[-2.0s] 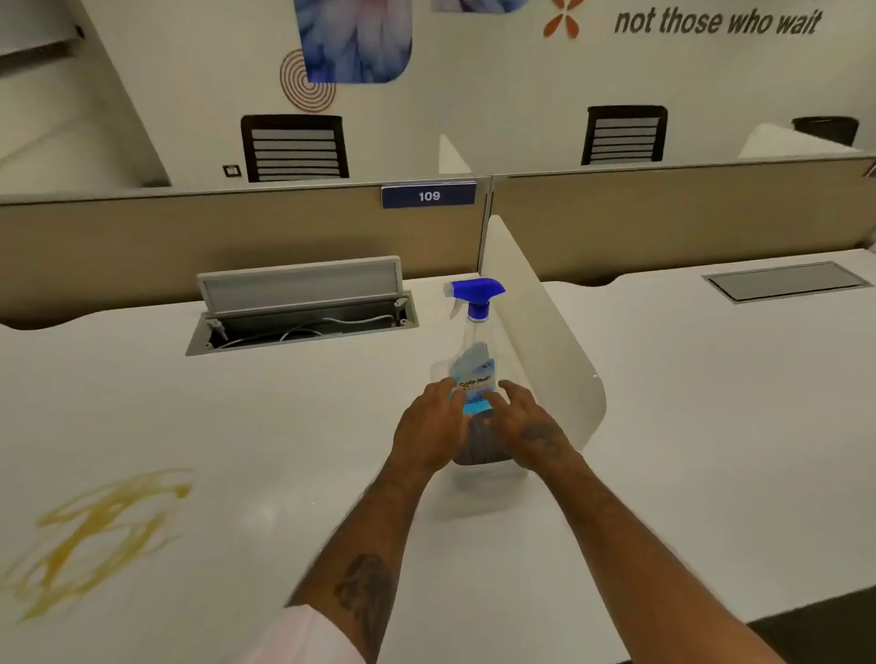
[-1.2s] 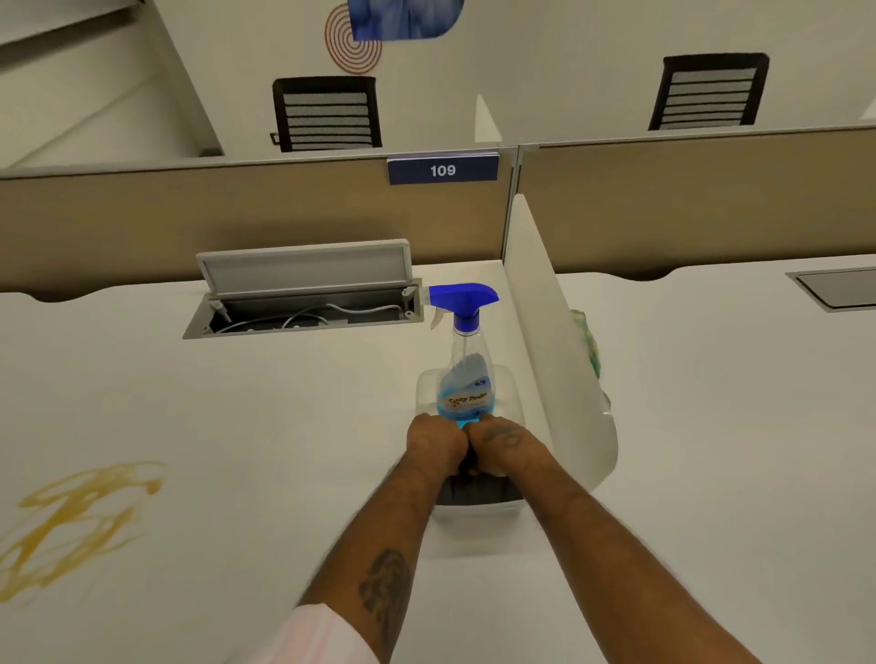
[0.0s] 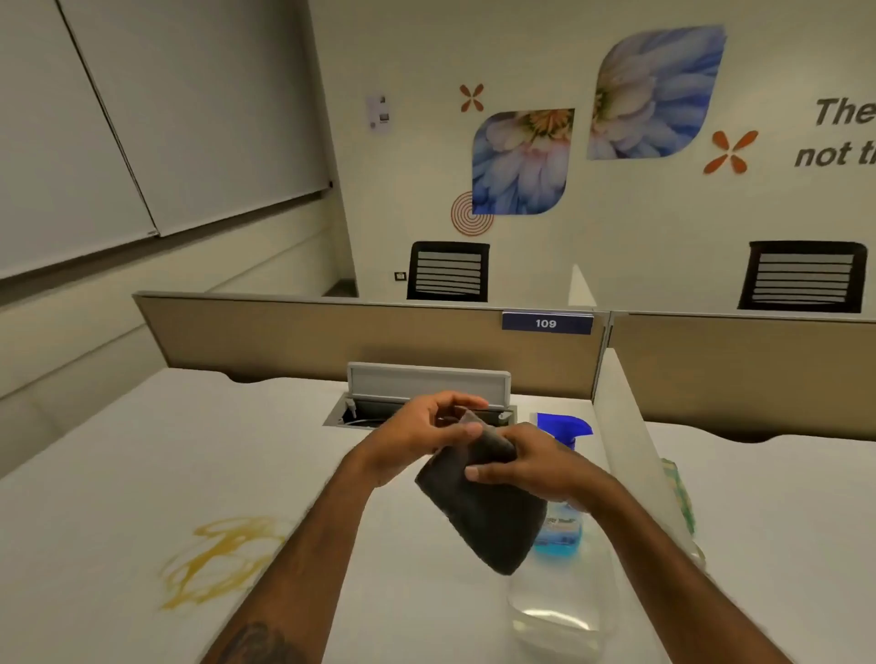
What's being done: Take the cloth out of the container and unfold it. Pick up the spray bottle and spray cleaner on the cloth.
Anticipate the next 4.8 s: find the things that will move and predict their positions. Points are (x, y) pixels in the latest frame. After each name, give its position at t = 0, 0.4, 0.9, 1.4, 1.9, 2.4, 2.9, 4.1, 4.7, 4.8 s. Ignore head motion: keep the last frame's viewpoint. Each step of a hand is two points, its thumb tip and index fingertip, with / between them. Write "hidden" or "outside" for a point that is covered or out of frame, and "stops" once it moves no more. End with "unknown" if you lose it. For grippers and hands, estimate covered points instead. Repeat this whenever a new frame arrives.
dark gray cloth: (486, 501) (340, 432) (291, 374) (285, 360) (289, 346) (258, 343) (195, 324) (154, 332) (185, 339) (203, 341)
spray bottle with blue trigger head: (560, 496) (560, 496) (560, 496) (551, 493) (552, 488) (476, 429) (326, 413) (312, 432) (339, 441) (365, 440)
left hand: (479, 422)/(486, 403) (293, 319)/(351, 321) (279, 266)/(294, 312) (270, 263)/(278, 303) (262, 249)/(278, 285) (231, 246)/(248, 280) (157, 226)/(181, 263) (110, 226)/(134, 263) (146, 234)/(165, 273) (167, 239)/(180, 277)
right hand: (462, 465)/(466, 454) (355, 368)/(344, 385) (309, 322)/(318, 334) (557, 440)/(564, 465) (532, 454)/(554, 450) (426, 363)/(433, 356) (232, 295)/(236, 306) (230, 319)/(241, 334) (284, 330)/(280, 350) (306, 327)/(307, 327)

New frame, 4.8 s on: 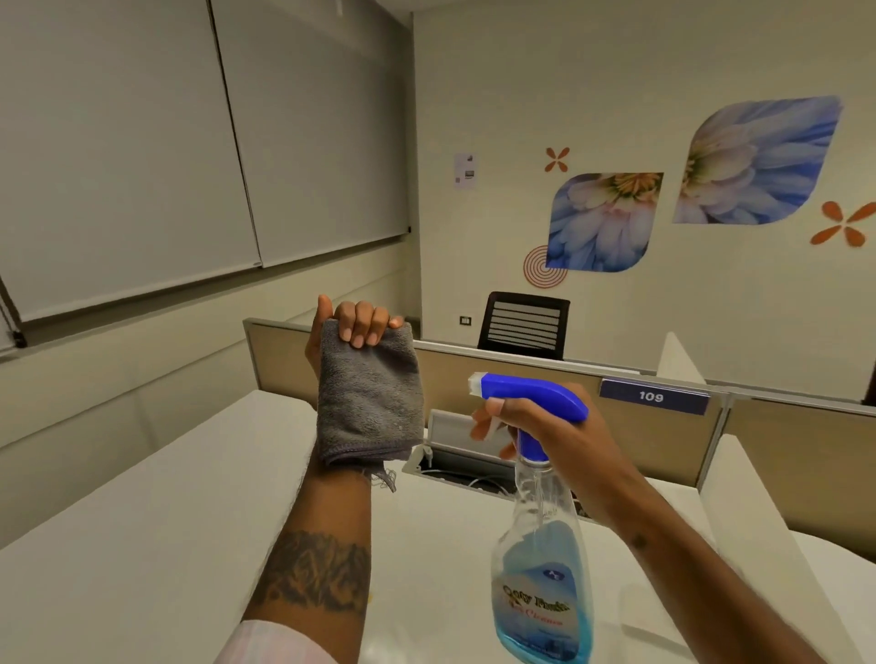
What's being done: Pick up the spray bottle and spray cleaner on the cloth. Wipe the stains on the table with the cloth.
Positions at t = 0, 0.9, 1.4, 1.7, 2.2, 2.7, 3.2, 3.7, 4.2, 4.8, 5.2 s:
dark gray cloth: (370, 396) (388, 452) (358, 442) (346, 435) (331, 433) (285, 454) (245, 416) (254, 454) (318, 532) (367, 610) (359, 624)
spray bottle with blue trigger head: (539, 531) (548, 617) (546, 612) (545, 613) (552, 616) stops
left hand: (341, 294)/(358, 333) (360, 346)/(377, 386) (330, 337)/(343, 378) (320, 329)/(332, 369) (305, 321)/(315, 363) (247, 326)/(285, 340) (185, 375)/(249, 387) (222, 440)/(246, 424) (280, 473)/(293, 460) (202, 559)/(204, 537) (200, 569)/(218, 549)
right hand: (494, 403)/(486, 399) (529, 551)/(543, 539) (525, 566)/(545, 532) (535, 586)/(553, 529) (399, 403)/(396, 384) (291, 428)/(296, 437) (248, 384)/(258, 384) (312, 437)/(265, 433) (362, 511)/(322, 499) (370, 572)/(386, 560) (346, 611)/(370, 578)

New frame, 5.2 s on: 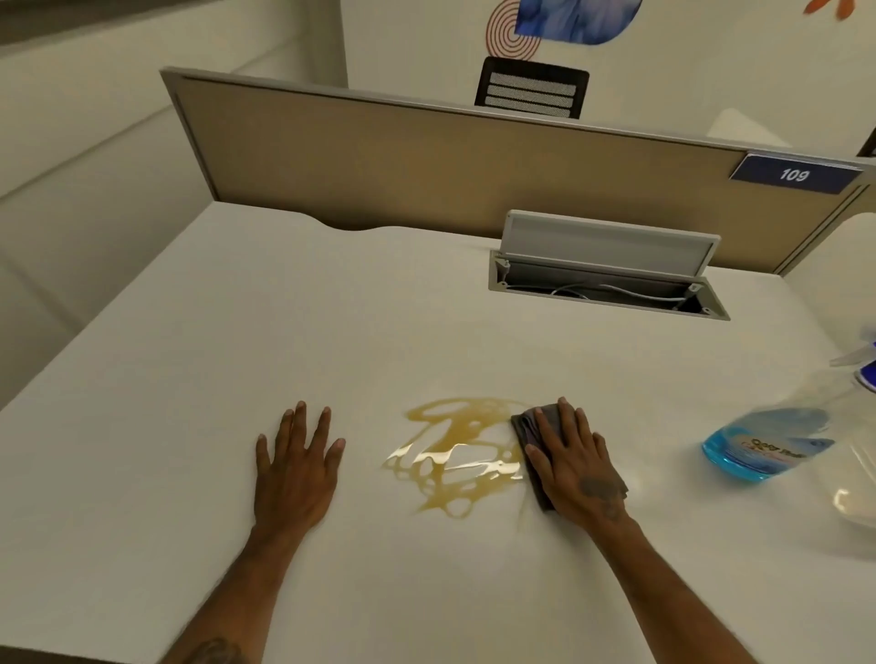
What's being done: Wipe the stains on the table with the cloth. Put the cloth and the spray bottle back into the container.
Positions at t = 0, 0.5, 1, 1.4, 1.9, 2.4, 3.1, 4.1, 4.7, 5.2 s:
dark gray cloth: (554, 455) (479, 408) (476, 447) (539, 490) (504, 523) (503, 392) (427, 534) (552, 559) outside outside
left hand: (337, 441)/(322, 410) (331, 442)/(323, 408) (320, 446)/(313, 411) (321, 444)/(313, 411) (320, 443)/(313, 411) (322, 442)/(314, 409) (317, 445)/(310, 431) (520, 522)/(502, 496) (864, 550)/(807, 522) outside
right hand: (535, 445)/(543, 408) (441, 404)/(453, 372) (464, 458)/(451, 418) (508, 483)/(529, 453) (485, 553)/(481, 492) (469, 389)/(488, 357) (429, 568)/(390, 535) (568, 578)/(577, 547) outside outside

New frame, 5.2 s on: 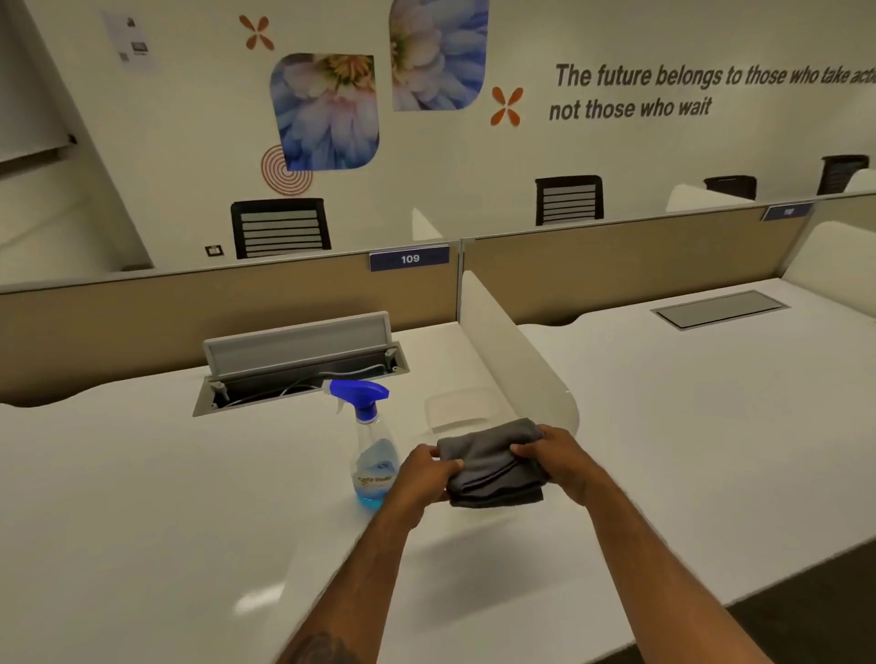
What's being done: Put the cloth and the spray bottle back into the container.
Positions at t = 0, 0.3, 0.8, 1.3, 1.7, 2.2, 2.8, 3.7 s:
dark gray cloth: (491, 464) (488, 445) (482, 447) (480, 464) stops
spray bottle with blue trigger head: (371, 450) (371, 450) (371, 450) (371, 450) (371, 450) (371, 450) (377, 445) (466, 377)
left hand: (461, 462)/(443, 454) (458, 439)/(441, 437) (463, 443)/(450, 420) (457, 468)/(444, 463) (463, 473)/(446, 456) (376, 477)/(351, 467) (368, 503)/(342, 477) (367, 495)/(348, 495)
right hand: (514, 450)/(514, 441) (508, 432)/(520, 403) (497, 434)/(495, 415) (497, 445)/(499, 447) (491, 449)/(493, 443) (380, 442)/(386, 391) (367, 434)/(375, 417) (465, 364)/(464, 343)

